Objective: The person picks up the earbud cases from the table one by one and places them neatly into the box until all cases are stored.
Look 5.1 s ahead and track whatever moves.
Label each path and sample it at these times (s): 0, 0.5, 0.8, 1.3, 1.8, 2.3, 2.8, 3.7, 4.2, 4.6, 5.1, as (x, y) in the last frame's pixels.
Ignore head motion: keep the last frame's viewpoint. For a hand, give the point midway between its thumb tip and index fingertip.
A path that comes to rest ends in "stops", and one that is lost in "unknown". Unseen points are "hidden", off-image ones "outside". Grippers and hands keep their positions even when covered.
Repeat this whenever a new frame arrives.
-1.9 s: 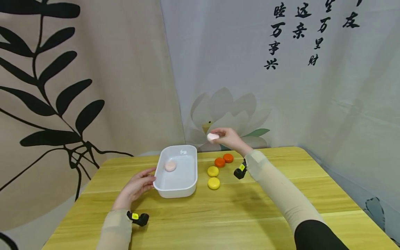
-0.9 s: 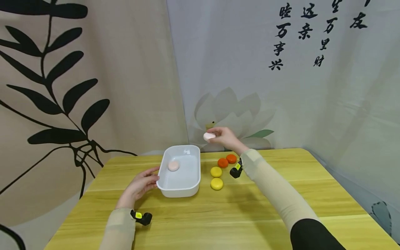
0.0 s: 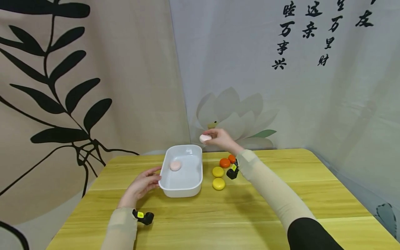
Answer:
pale pink earbud case: (206, 139) (202, 139) (199, 139) (197, 139) (194, 139) (193, 140) (191, 141) (187, 142) (184, 144) stops
right hand: (200, 138) (196, 139) (194, 138) (191, 138) (188, 139) (186, 139) (185, 140) (181, 142) (178, 145) stops

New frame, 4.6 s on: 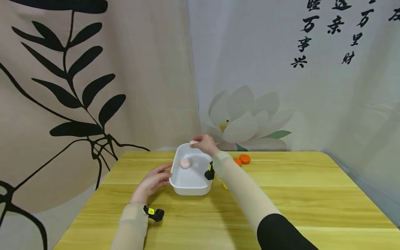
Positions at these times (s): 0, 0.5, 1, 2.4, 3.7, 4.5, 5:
pale pink earbud case: (194, 143) (195, 145) (194, 146) (190, 157) stops
right hand: (188, 143) (188, 144) (188, 147) (191, 145) (242, 149) (239, 156) (238, 157)

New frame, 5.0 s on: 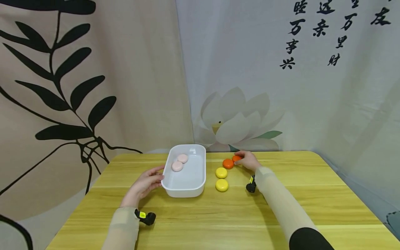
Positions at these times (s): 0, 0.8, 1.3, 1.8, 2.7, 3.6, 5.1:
orange earbud case: (238, 159) (239, 159) (240, 156) (242, 154) (240, 149) (234, 146) (228, 141)
right hand: (231, 158) (232, 157) (234, 155) (236, 153) (234, 148) (228, 145) (222, 140)

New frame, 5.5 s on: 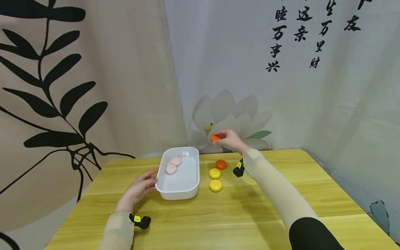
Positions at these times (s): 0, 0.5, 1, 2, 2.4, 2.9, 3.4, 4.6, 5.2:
orange earbud case: (216, 139) (212, 139) (209, 140) (200, 142) (196, 143) (194, 144) (191, 144) (185, 148) (184, 151)
right hand: (210, 139) (206, 139) (203, 140) (195, 142) (191, 143) (189, 144) (186, 144) (180, 149) (179, 149)

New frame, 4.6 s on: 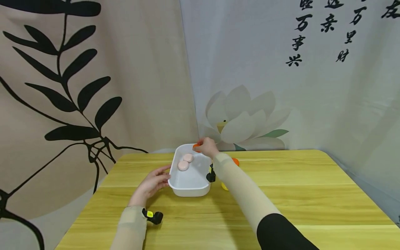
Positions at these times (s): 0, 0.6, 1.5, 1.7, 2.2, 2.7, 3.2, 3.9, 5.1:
orange earbud case: (198, 146) (196, 149) (198, 151) (202, 162) stops
right hand: (192, 146) (191, 147) (192, 148) (192, 148) (193, 143) (207, 140) (225, 158) (225, 176) (222, 183)

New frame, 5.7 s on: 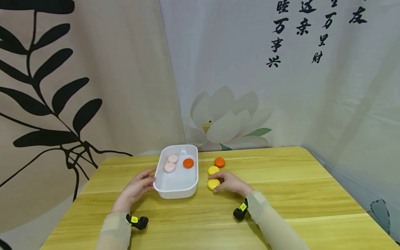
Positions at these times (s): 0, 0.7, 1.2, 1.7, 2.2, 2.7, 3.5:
yellow earbud case: (214, 184) (214, 183) (215, 181) (215, 178) (217, 177) (217, 171) (215, 162)
right hand: (207, 184) (208, 182) (208, 180) (208, 177) (210, 176) (210, 170) (208, 161)

